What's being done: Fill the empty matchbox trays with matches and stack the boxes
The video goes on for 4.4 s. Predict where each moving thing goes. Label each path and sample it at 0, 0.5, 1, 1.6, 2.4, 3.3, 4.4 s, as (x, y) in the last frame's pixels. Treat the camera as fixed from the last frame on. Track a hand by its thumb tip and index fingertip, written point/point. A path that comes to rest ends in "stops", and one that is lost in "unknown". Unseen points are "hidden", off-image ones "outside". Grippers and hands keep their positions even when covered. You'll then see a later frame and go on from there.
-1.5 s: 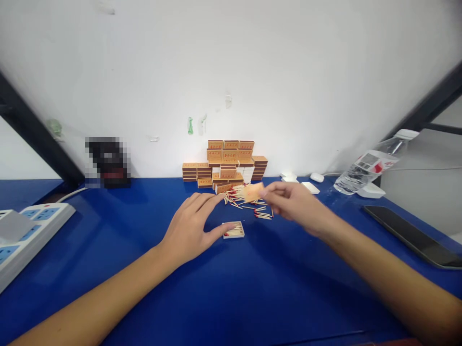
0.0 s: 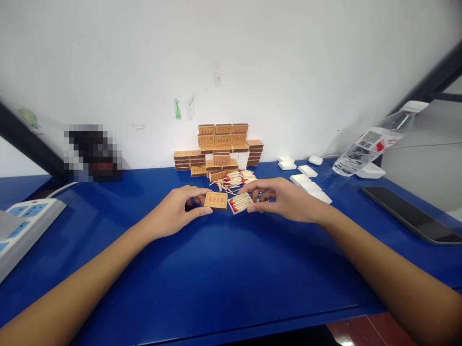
orange matchbox sleeve: (216, 200) (218, 200) (223, 198) (210, 184) (182, 172) stops
white matchbox tray: (300, 180) (300, 180) (300, 180) (300, 180) (300, 180) (300, 180) (229, 219)
left hand: (213, 209)/(217, 196) (215, 210)/(219, 195) (219, 206)/(220, 192) (206, 191)/(206, 179) (182, 177)/(178, 171) (212, 204)/(210, 202) (226, 227)/(222, 212)
right hand: (247, 211)/(239, 197) (242, 205)/(238, 193) (236, 204)/(234, 188) (230, 211)/(227, 182) (245, 196)/(241, 199) (296, 175)/(309, 178) (256, 200)/(260, 199)

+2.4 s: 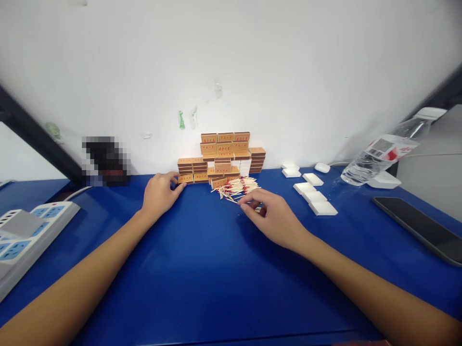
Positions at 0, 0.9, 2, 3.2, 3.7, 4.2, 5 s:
white matchbox tray: (305, 188) (303, 189) (228, 227) (227, 226) (228, 227) (227, 226) (231, 229)
bunch of red-tipped matches: (257, 209) (257, 209) (257, 208) (251, 208) (252, 208) (254, 209) (231, 230)
left hand: (185, 183)/(182, 177) (211, 212)/(210, 210) (224, 235)/(222, 220) (222, 235)/(220, 223) (223, 236)/(221, 222) (223, 235)/(221, 223) (228, 238)/(224, 227)
right hand: (244, 205)/(240, 208) (299, 184)/(314, 187) (255, 209)/(261, 208) (250, 208)/(260, 212) (254, 207)/(262, 213) (252, 212)/(260, 213) (236, 228)/(238, 230)

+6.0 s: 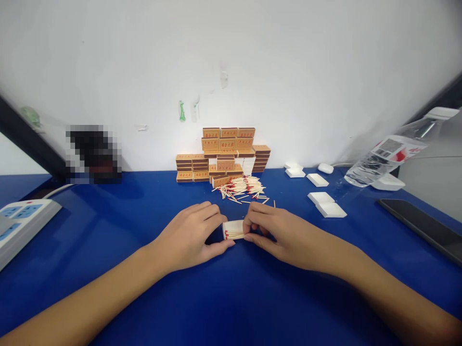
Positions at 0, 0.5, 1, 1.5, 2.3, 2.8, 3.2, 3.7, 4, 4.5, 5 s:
bunch of red-tipped matches: hidden hidden hidden (268, 201) (264, 201) (261, 203) (246, 219) (237, 231) (236, 231) stops
right hand: (248, 234)/(250, 238) (249, 228)/(248, 233) (245, 229)/(241, 235) (274, 194)/(278, 201) (262, 203)/(263, 200) (262, 201)/(266, 208) (250, 215)/(253, 221) (242, 224)/(240, 225) (249, 223)/(247, 227) (244, 226)/(240, 230) (243, 229)/(241, 232)

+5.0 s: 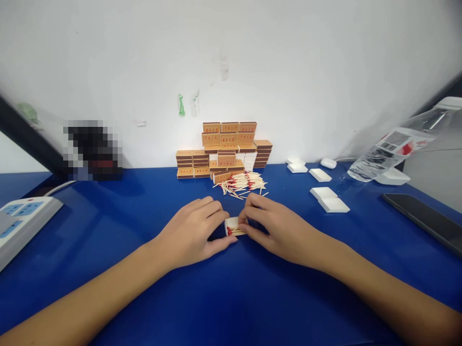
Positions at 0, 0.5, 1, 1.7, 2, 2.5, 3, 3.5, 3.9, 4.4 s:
red-tipped match: hidden hidden hidden (246, 199) (245, 199) (241, 212) (236, 226) hidden hidden hidden
red-tipped match: hidden hidden hidden hidden hidden hidden (261, 196) (257, 199) (241, 208) (235, 226)
right hand: (244, 225)/(242, 228) (242, 224)/(243, 226) (239, 228)/(239, 232) (247, 197)/(246, 196) (248, 196)/(250, 201) (245, 209)/(247, 215) (253, 197)/(253, 198) (255, 200)/(248, 202) (244, 206)/(246, 212) (240, 198)/(244, 200)

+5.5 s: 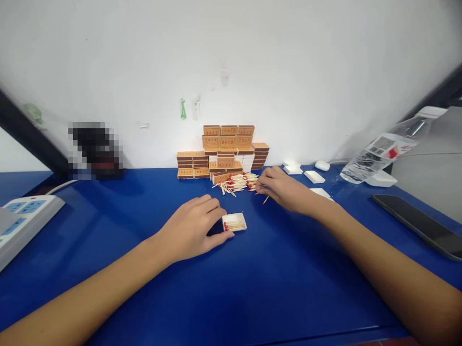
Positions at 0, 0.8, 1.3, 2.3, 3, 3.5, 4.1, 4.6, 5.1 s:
few red-tipped matches: (260, 191) (233, 220) (234, 223) hidden hidden hidden hidden hidden hidden
bunch of red-tipped matches: hidden hidden (257, 192) (258, 194) (233, 221) (233, 221) (232, 221) (233, 215) (232, 219)
right hand: (260, 189)/(259, 194) (238, 212)/(239, 219) (260, 195)/(258, 186) (259, 194)/(268, 197) (234, 220)/(239, 223) (239, 220)/(242, 224) (236, 218)/(234, 222) (256, 195)/(259, 195) (258, 198)/(266, 203)

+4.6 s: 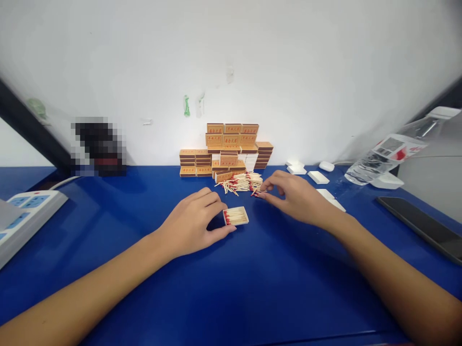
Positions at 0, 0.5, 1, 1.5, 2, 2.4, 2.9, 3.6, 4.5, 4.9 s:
bunch of red-tipped matches: (257, 193) (259, 199) (235, 221) (234, 221) (235, 222) (236, 222) (235, 221) stops
left hand: (235, 228)/(229, 215) (234, 230)/(228, 217) (235, 231)/(228, 220) (237, 232)/(229, 222) (235, 233)/(226, 224) (235, 233)/(229, 221) (236, 235)/(228, 222) (236, 232)/(230, 219) (235, 232)/(228, 219) (234, 230)/(227, 218)
right hand: (259, 195)/(261, 195) (261, 197)/(269, 203) (242, 218)/(242, 221) (238, 224)/(237, 225) (244, 224)/(230, 231) (249, 218)/(236, 222) (245, 222)/(244, 225) (261, 192)/(256, 190) (263, 191)/(266, 196) (269, 186)/(270, 191)

